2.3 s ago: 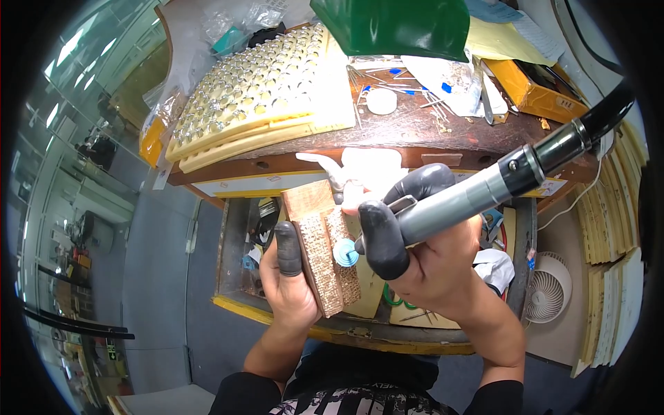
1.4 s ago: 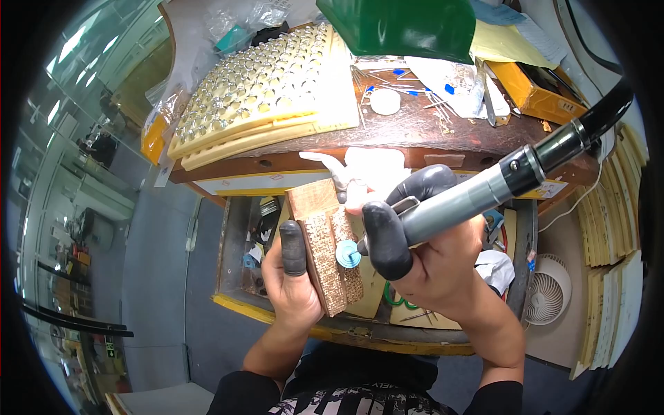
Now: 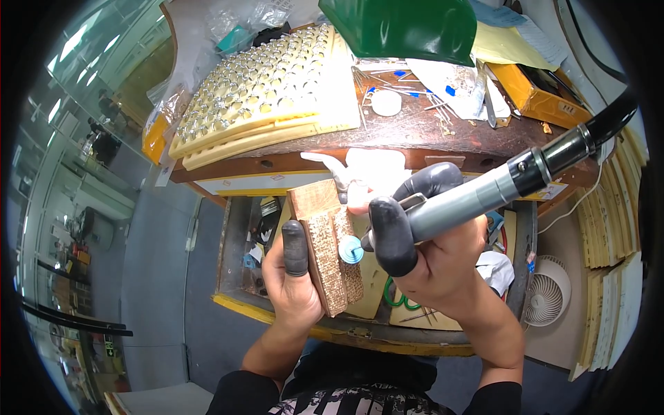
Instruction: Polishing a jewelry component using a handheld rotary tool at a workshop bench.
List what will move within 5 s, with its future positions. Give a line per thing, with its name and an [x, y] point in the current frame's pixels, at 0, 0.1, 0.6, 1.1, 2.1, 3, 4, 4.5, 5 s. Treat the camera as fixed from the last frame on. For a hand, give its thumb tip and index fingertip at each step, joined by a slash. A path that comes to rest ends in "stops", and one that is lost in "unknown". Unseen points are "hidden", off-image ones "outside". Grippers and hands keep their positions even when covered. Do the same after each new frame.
grey handheld rotary tool with blue wheel: [478, 193] [476, 194] [479, 194] [480, 196] [475, 199] [476, 200] [479, 209] [480, 207] [485, 205]
left hand: [280, 236]/[323, 220] [280, 235]/[321, 217] [283, 239]/[321, 215] [286, 240]/[326, 218] [288, 243]/[328, 221] [289, 245]/[325, 220] [284, 241]/[330, 218] [283, 243]/[327, 218] [272, 227]/[326, 206]
right hand: [372, 207]/[371, 208] [372, 207]/[371, 210] [377, 211]/[370, 210] [380, 212]/[369, 213] [375, 216]/[364, 220] [376, 221]/[365, 213] [361, 225]/[371, 225] [360, 227]/[380, 232] [369, 232]/[394, 231]

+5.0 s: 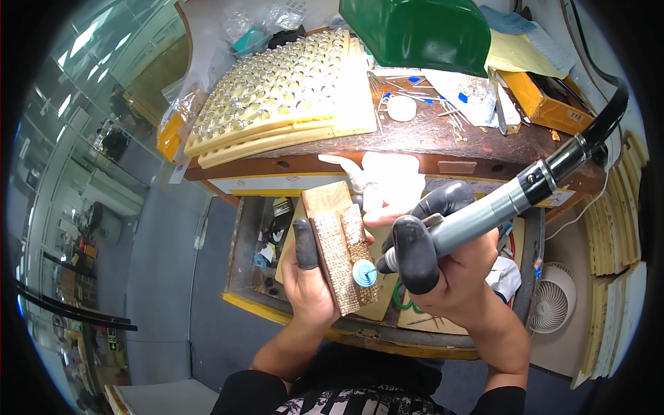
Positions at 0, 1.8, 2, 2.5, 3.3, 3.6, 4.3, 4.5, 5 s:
grey handheld rotary tool with blue wheel: [493, 209] [492, 195] [488, 195] [490, 194] [486, 197] [488, 196] [490, 195] [487, 195] [484, 195]
left hand: [286, 226]/[339, 208] [300, 231]/[332, 209] [303, 229]/[335, 209] [299, 227]/[334, 211] [303, 228]/[336, 210] [304, 228]/[337, 210] [294, 226]/[336, 215] stops
right hand: [381, 233]/[405, 232] [395, 207]/[400, 210] [396, 207]/[401, 210] [394, 206]/[395, 212] [391, 209]/[393, 211] [392, 209]/[395, 212] [392, 205]/[395, 209] [390, 207]/[396, 210] [386, 213]/[393, 217]

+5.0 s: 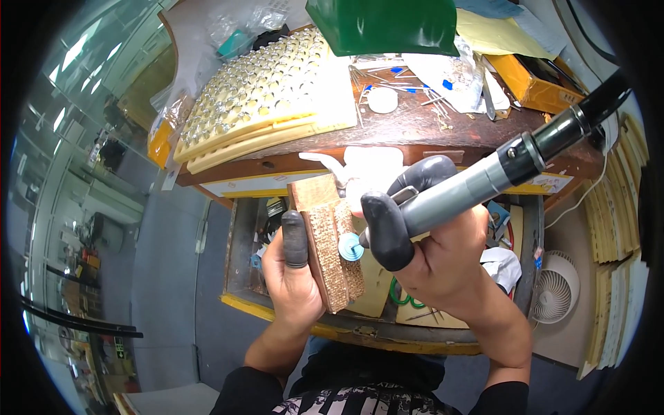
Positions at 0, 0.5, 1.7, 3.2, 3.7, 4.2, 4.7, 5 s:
grey handheld rotary tool with blue wheel: [472, 185] [462, 188] [455, 185] [445, 188] [456, 187] [454, 188] [464, 188] [464, 189]
left hand: [282, 224]/[321, 212] [275, 226]/[320, 210] [277, 224]/[318, 198] [270, 231]/[310, 208] [275, 231]/[317, 204] stops
right hand: [367, 208]/[375, 213] [364, 214]/[373, 215] [360, 219]/[380, 216] [355, 216]/[379, 218] [360, 212]/[381, 218] [362, 210]/[383, 218] stops

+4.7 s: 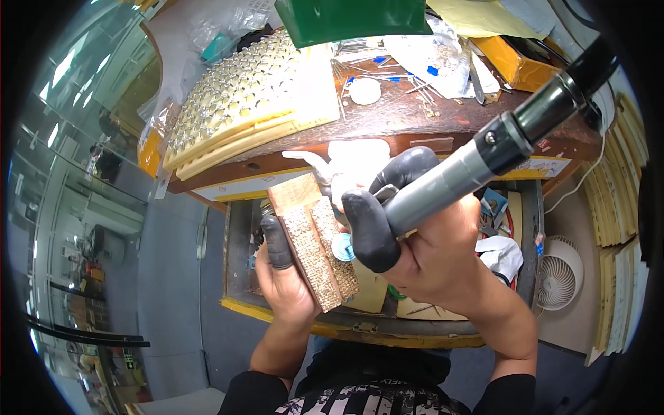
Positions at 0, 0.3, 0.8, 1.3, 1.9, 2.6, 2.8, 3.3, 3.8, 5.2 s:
grey handheld rotary tool with blue wheel: [452, 176] [453, 178] [456, 180] [467, 180] [471, 184] [469, 181] [467, 181] [467, 184] [470, 187] [460, 184]

